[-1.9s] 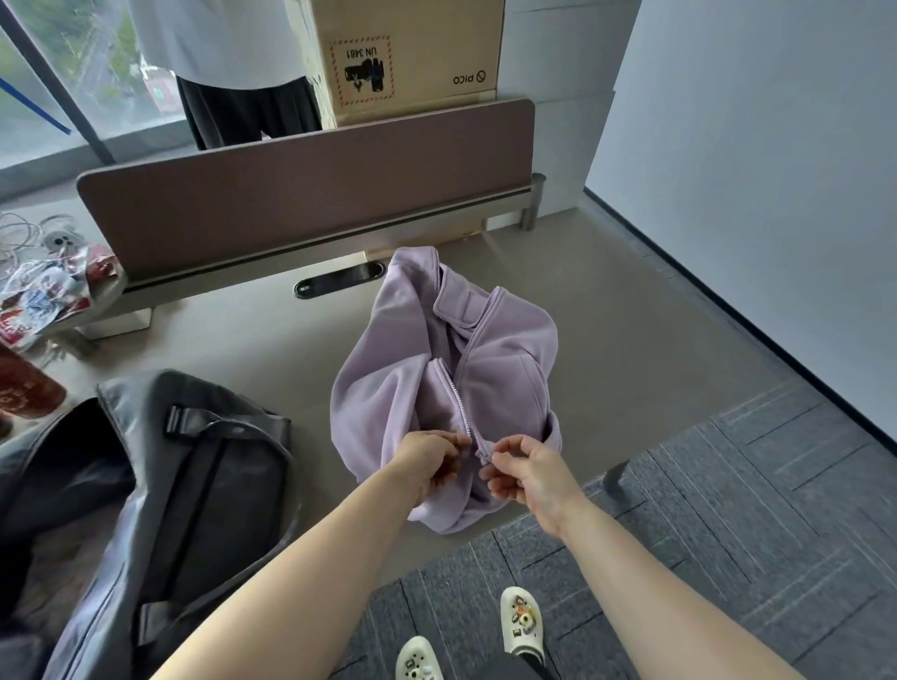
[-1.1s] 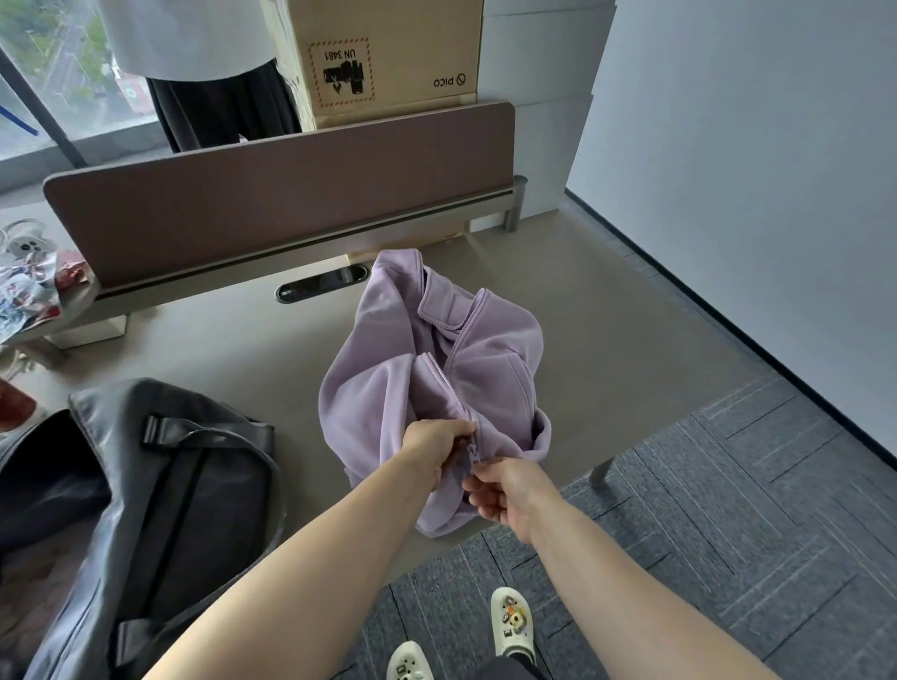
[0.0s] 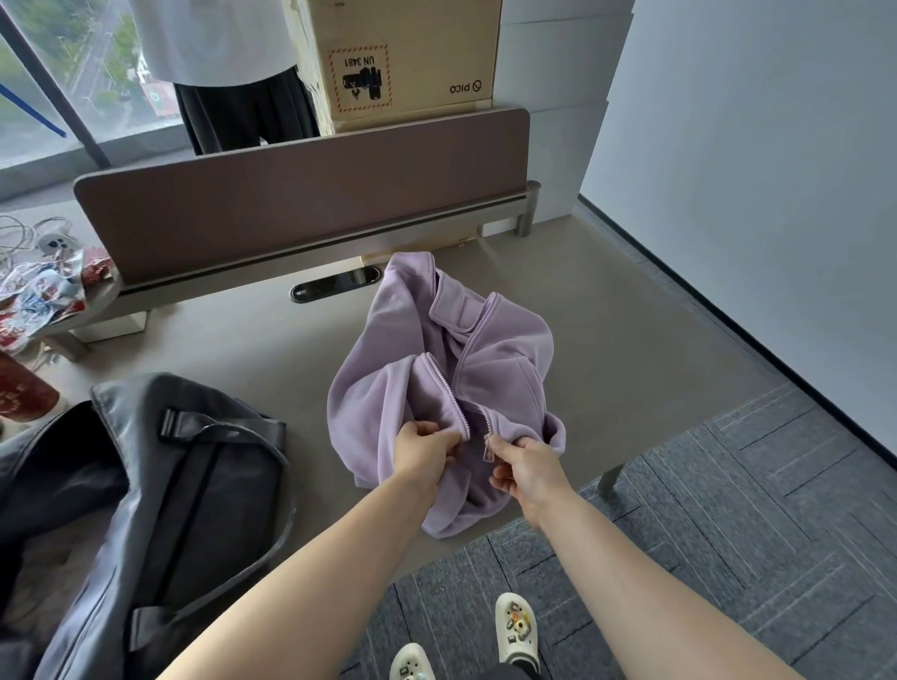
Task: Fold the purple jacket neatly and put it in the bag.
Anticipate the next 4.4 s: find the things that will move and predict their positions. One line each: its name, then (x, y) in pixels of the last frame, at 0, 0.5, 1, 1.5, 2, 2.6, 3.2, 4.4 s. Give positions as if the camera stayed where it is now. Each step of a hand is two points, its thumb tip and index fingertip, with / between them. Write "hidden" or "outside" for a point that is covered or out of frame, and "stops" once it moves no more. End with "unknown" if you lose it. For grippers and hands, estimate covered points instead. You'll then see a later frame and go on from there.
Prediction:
purple zip-up jacket: (443, 384) (442, 385) (441, 385) (436, 385) (435, 384) (430, 387) (430, 386) (434, 422)
left hand: (460, 434)/(443, 433) (471, 440)/(446, 437) (468, 453)/(446, 441) (456, 452)/(441, 437) (452, 449)/(439, 434) (432, 473)/(422, 453) (457, 401)/(424, 413) (393, 370)/(369, 375)
right hand: (490, 439)/(487, 448) (478, 444)/(477, 452) (471, 441)/(473, 447) (469, 446)/(466, 444) (457, 438)/(453, 417) (449, 443)/(455, 443) (448, 377)/(456, 383) (536, 267)/(534, 277)

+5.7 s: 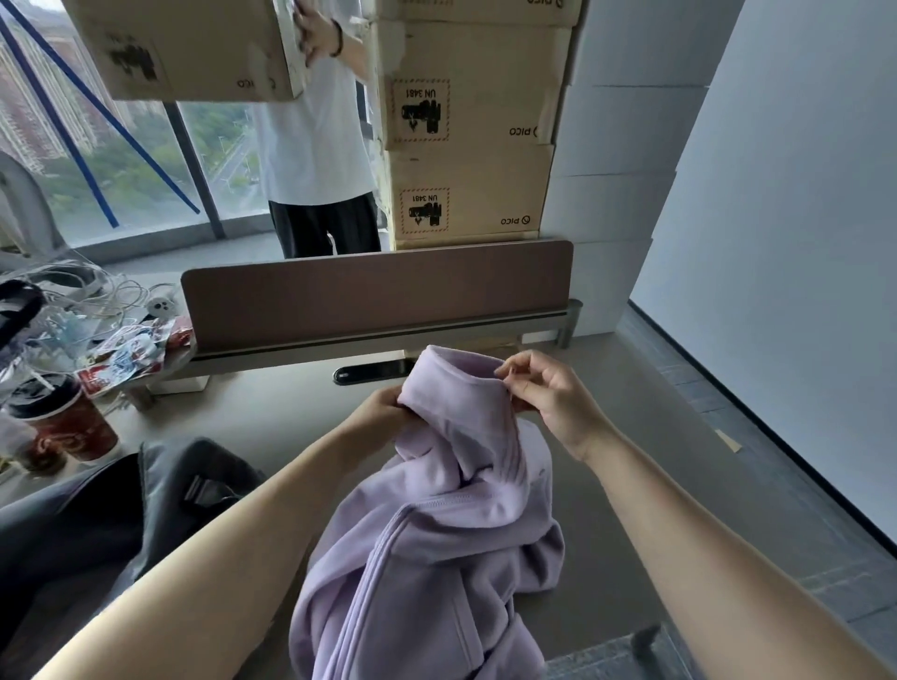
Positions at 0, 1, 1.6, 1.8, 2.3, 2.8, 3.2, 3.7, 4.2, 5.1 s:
purple zip-up jacket: (437, 533) (434, 529) (449, 501) (455, 451) (478, 312) (467, 351) (489, 320) (467, 430) (479, 424) (509, 358)
left hand: (418, 429)/(432, 417) (397, 406)/(407, 400) (337, 363)/(359, 366) (315, 286)/(350, 281) (354, 129)/(340, 149) (332, 126)/(343, 124) (323, 20)/(346, 30) (384, 295)/(395, 296) (446, 274)/(459, 280) (526, 146)/(505, 152)
right hand: (504, 377)/(500, 379) (496, 391)/(495, 364) (534, 345)/(533, 329) (552, 264)/(554, 260) (591, 85)/(606, 78) (583, 170)/(606, 171) (668, 48)/(681, 34) (540, 302)/(549, 302) (522, 265)/(524, 269) (562, 125)/(541, 117)

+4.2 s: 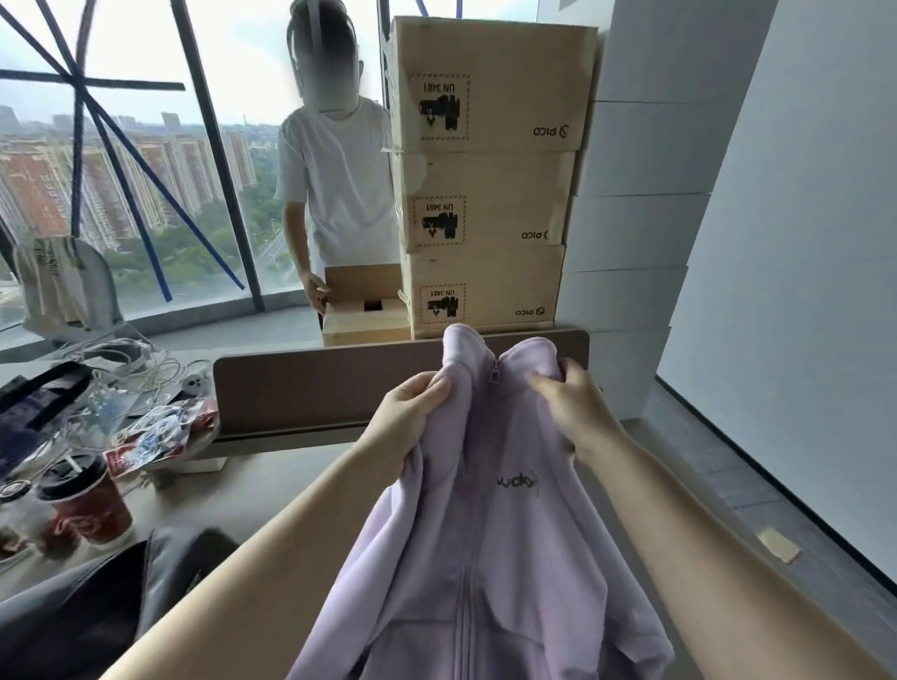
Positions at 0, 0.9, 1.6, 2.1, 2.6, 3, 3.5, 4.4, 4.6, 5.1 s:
purple zip-up jacket: (484, 540) (509, 480) (449, 448) (447, 463) (440, 458) (584, 462) (582, 551) (456, 616) (468, 611) (487, 630)
left hand: (452, 381)/(464, 387) (521, 281)/(505, 279) (475, 151)/(453, 167) (374, 101)/(353, 154) (335, 155)/(329, 199) (453, 179)/(433, 199) (421, 423)/(439, 438) (328, 546)/(302, 521) (404, 523)/(406, 503) (482, 531)/(490, 506)
right hand: (528, 370)/(531, 373) (554, 261)/(534, 254) (538, 352)/(526, 336) (548, 410)/(544, 419) (598, 341)/(607, 354) (738, 294)/(756, 311) (609, 400)/(613, 417) (457, 512)/(447, 497) (508, 535)/(496, 520) (604, 560)/(605, 554)

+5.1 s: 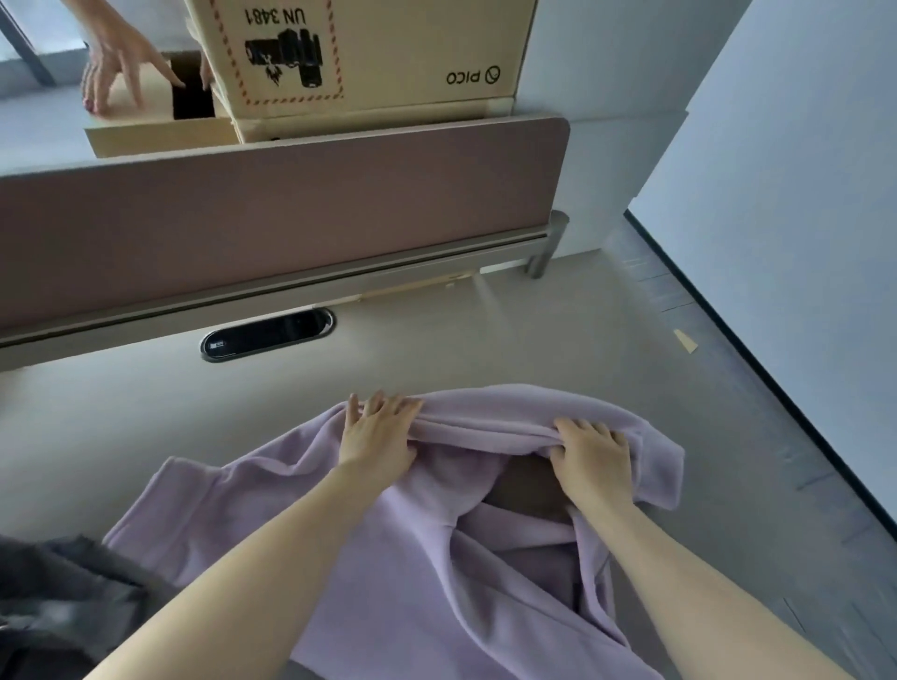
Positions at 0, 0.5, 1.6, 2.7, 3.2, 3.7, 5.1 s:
purple zip-up jacket: (421, 561) (420, 523) (427, 513) (429, 516) (434, 532) (436, 586) (479, 590)
left hand: (408, 439)/(417, 401) (405, 395)/(391, 390) (436, 381)/(424, 376) (452, 377)/(442, 367) (458, 390)/(460, 363) (536, 547)/(538, 515) (562, 478)/(558, 494)
right hand: (562, 455)/(562, 446) (546, 328)/(537, 311) (601, 323)/(615, 292) (584, 322)/(589, 311) (592, 361)/(594, 348) (587, 528)/(602, 511) (661, 561)/(661, 549)

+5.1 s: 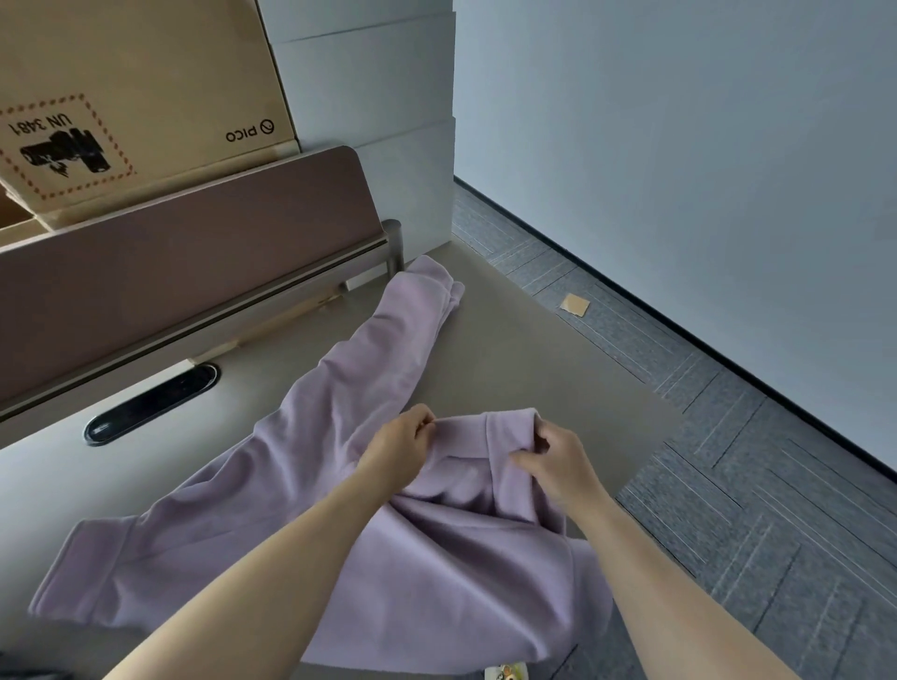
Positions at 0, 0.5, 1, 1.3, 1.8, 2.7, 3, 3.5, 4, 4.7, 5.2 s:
purple zip-up jacket: (378, 540) (359, 537) (374, 507) (366, 521) (366, 524) (359, 527) (331, 534) (332, 525) (349, 501) (356, 486) (355, 495)
left hand: (427, 425)/(426, 439) (460, 517)/(456, 504) (393, 428)/(400, 438) (418, 461)/(402, 463) (397, 462)/(385, 440) (246, 478)/(231, 485) (173, 497)/(176, 507) (293, 469)/(282, 445) (309, 464)/(308, 434) (352, 450)/(354, 432) (320, 375)/(273, 318)
right hand: (519, 461)/(517, 452) (513, 517)/(541, 525) (526, 414)/(526, 407) (535, 465)/(528, 457) (522, 472)/(533, 474) (378, 468)/(390, 435) (390, 437)/(415, 446) (397, 370)/(413, 388) (404, 301)/(424, 319) (415, 261)/(408, 255) (398, 299)/(375, 282)

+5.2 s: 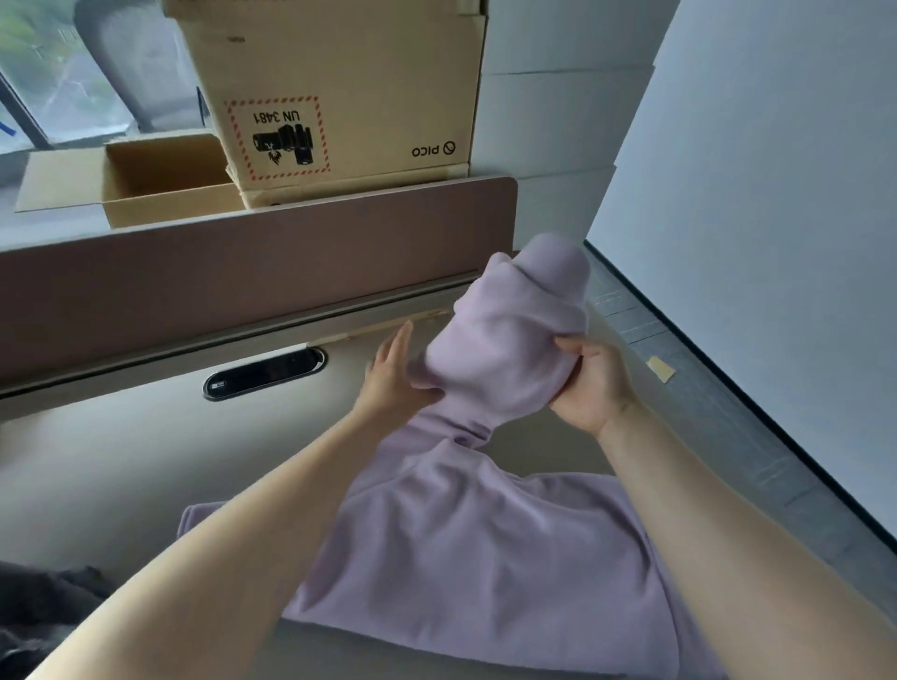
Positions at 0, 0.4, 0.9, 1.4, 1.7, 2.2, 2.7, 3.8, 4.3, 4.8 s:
purple zip-up jacket: (455, 533) (446, 545) (459, 556) (453, 551) (453, 537) (453, 546) (443, 537) (453, 540) (461, 541) (392, 533)
left hand: (439, 395)/(406, 328) (434, 419)/(444, 386) (459, 521)/(484, 488) (519, 545)/(530, 520) (538, 595)/(542, 595) (480, 488)/(483, 443) (533, 532)/(541, 474) (570, 582)/(584, 524) (595, 568)/(611, 551) (434, 487)/(489, 514)
right hand: (551, 346)/(528, 322) (619, 397)/(584, 381) (685, 475)/(619, 480) (623, 501)/(610, 498) (614, 576)/(620, 558) (656, 546)/(660, 548) (642, 554)/(671, 533) (653, 554)/(680, 536) (648, 569)/(640, 538) (467, 548)/(483, 472)

